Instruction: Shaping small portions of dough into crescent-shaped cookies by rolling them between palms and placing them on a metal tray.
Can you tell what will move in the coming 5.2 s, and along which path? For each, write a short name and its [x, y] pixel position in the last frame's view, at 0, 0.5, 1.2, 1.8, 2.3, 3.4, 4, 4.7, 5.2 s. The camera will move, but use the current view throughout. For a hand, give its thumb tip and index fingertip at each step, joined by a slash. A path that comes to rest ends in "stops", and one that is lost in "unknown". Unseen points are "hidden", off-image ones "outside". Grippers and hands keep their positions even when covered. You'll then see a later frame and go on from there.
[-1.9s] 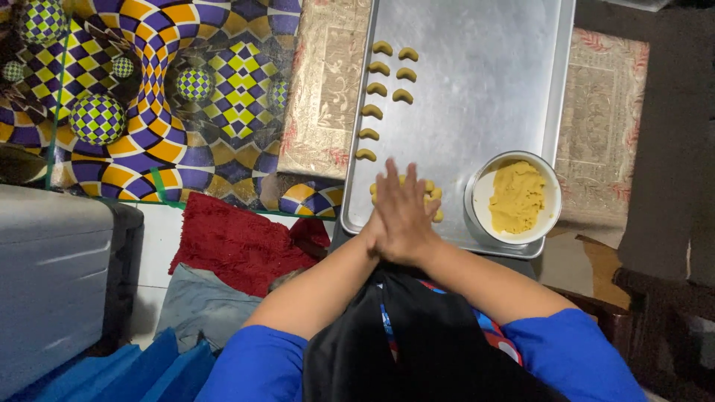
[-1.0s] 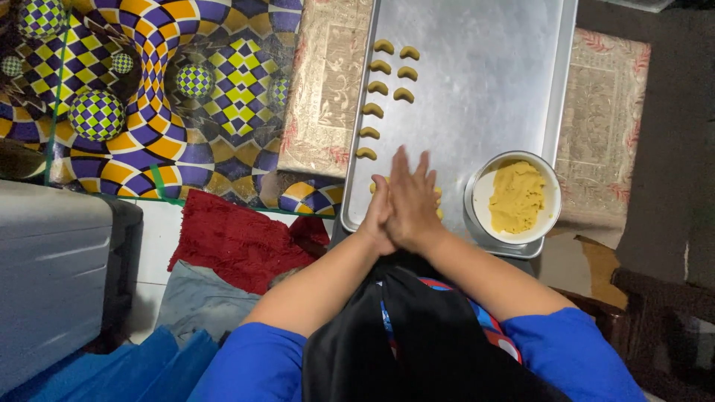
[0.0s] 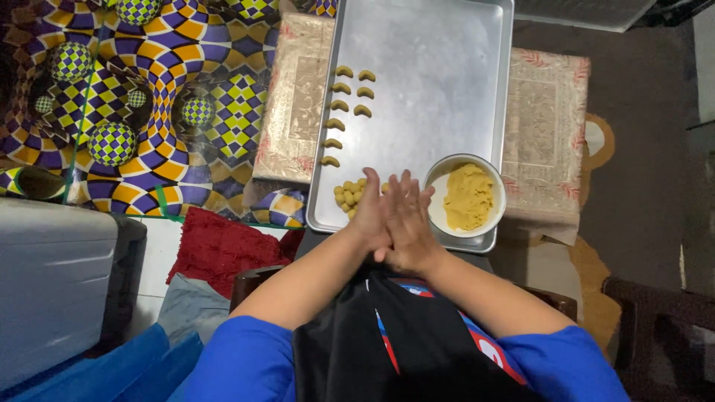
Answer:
small yellow dough piece: hidden [388, 224] hidden hidden [379, 191] hidden hidden hidden hidden
left hand: [358, 166]/[406, 169] [356, 167]/[405, 171] [374, 144]/[420, 154] [351, 142]/[397, 158] [345, 144]/[401, 168] [348, 147]/[403, 168] [341, 162]/[376, 155] [325, 125]/[378, 140] [315, 116]/[359, 124]
right hand: [372, 266]/[386, 189] [375, 223]/[396, 179] [364, 209]/[393, 153] [368, 211]/[378, 160] [374, 187]/[389, 150] [362, 181]/[386, 129] [338, 188]/[352, 147] [349, 158]/[373, 113] [323, 189]/[343, 135]

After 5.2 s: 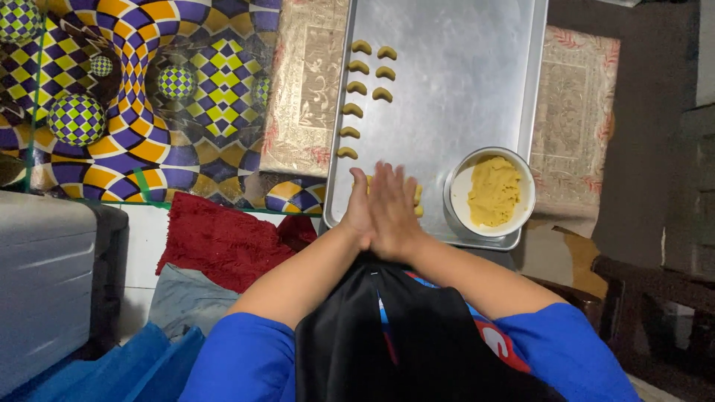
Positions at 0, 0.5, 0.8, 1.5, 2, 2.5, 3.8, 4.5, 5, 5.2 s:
small yellow dough piece: hidden hidden hidden hidden [385, 195] [388, 195] [386, 190] [390, 183] [385, 171] [395, 130]
left hand: [347, 162]/[389, 160] [343, 164]/[391, 153] [343, 162]/[388, 153] [344, 169]/[392, 161] [337, 162]/[385, 158] [342, 156]/[397, 154] [339, 159]/[381, 159] [382, 160]/[391, 157] [367, 152]/[366, 156] [373, 153]/[366, 156]
right hand: [357, 236]/[374, 175] [356, 241]/[384, 171] [356, 244]/[381, 170] [384, 179]/[415, 137] [394, 190]/[403, 155] [393, 190]/[402, 154] [380, 203]/[386, 176] [386, 185]/[385, 173] [386, 175]/[385, 163] [397, 134]/[399, 124]

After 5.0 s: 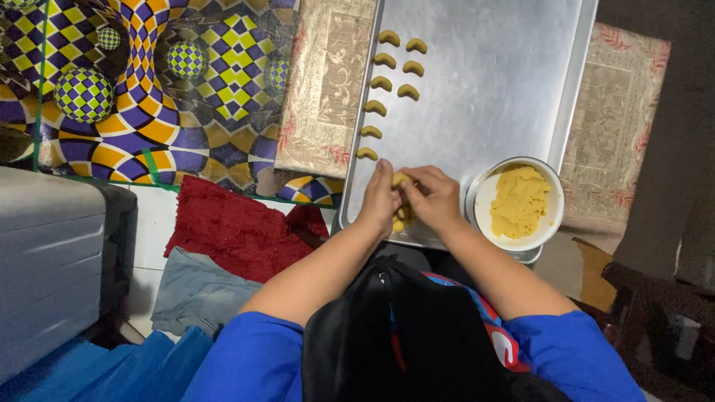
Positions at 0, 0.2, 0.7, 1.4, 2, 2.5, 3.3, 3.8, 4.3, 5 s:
small yellow dough piece: [401, 179] [412, 134] [401, 113] [403, 121] stops
left hand: [384, 159]/[381, 160] [390, 160]/[381, 159] [391, 162]/[394, 163] [376, 157]/[377, 156] [386, 164]/[380, 159] [374, 168]/[424, 176] [405, 192]/[416, 165] [376, 221]/[407, 173] [369, 163]/[411, 163] [391, 172]/[432, 177]
right hand: [402, 183]/[402, 171] [415, 138]/[418, 128] [403, 120]/[408, 108] [408, 134]/[415, 125] [408, 188]/[411, 177] [384, 219]/[395, 159] [371, 240]/[400, 171] [383, 224]/[403, 175] [373, 251]/[393, 180] [405, 204]/[428, 148]

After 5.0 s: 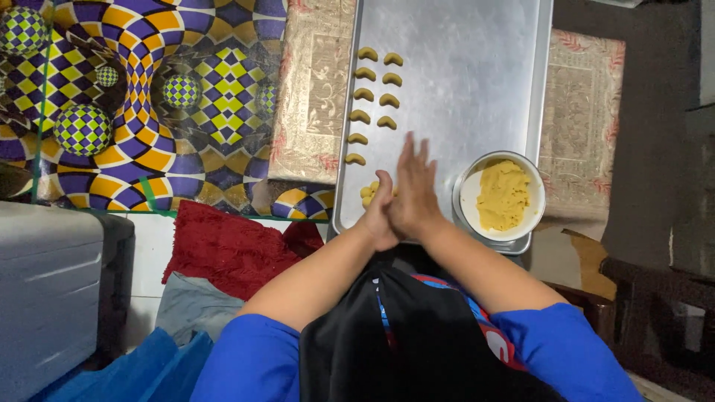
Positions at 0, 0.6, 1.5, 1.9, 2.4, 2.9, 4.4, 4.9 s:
left hand: [378, 165]/[418, 169] [354, 160]/[406, 157] [363, 164]/[410, 163] [365, 161]/[416, 166] [364, 162]/[413, 167] [352, 156]/[405, 163] [352, 164]/[405, 159] [351, 159]/[408, 152]
right hand: [395, 197]/[411, 140] [366, 227]/[387, 166] [367, 226]/[388, 167] [376, 215]/[393, 156] [373, 207]/[389, 155] [370, 234]/[374, 172] [380, 202]/[403, 153] [381, 200]/[406, 148]

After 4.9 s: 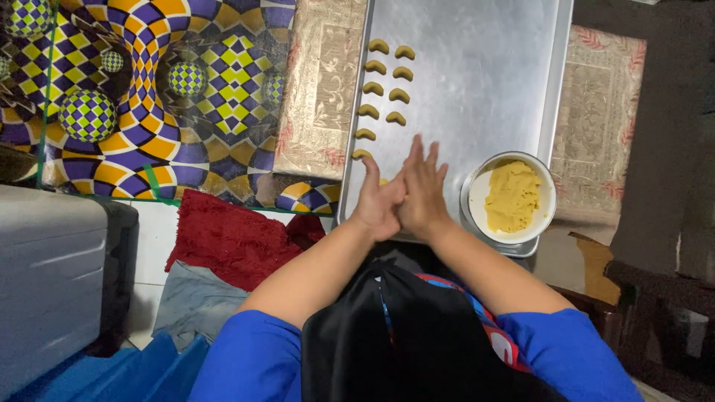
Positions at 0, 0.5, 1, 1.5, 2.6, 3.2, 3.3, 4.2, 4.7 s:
left hand: [358, 157]/[416, 150] [360, 160]/[417, 158] [366, 157]/[410, 165] [366, 156]/[410, 163] [371, 150]/[418, 149] [361, 159]/[411, 146] [363, 160]/[411, 149] [359, 160]/[404, 150] [363, 162]/[408, 157]
right hand: [387, 198]/[413, 146] [395, 182]/[423, 139] [402, 177]/[424, 133] [397, 180]/[416, 137] [379, 218]/[403, 153] [399, 214]/[421, 138] [399, 202]/[428, 134] [402, 175]/[432, 129] [393, 189]/[422, 138]

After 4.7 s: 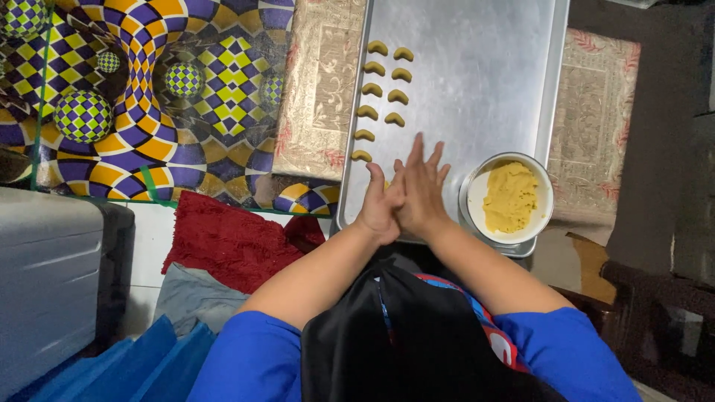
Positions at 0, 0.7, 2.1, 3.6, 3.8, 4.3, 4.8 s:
small yellow dough piece: hidden [400, 195] [398, 192] [393, 135] stops
left hand: [362, 163]/[406, 159] [353, 153]/[393, 160] [380, 166]/[394, 164] [378, 164]/[379, 162] stops
right hand: [391, 191]/[420, 140] [393, 210]/[400, 183] [398, 194]/[394, 184] [391, 144]/[395, 128] [389, 142]/[390, 129] [391, 142]/[397, 127] [391, 144]/[396, 131]

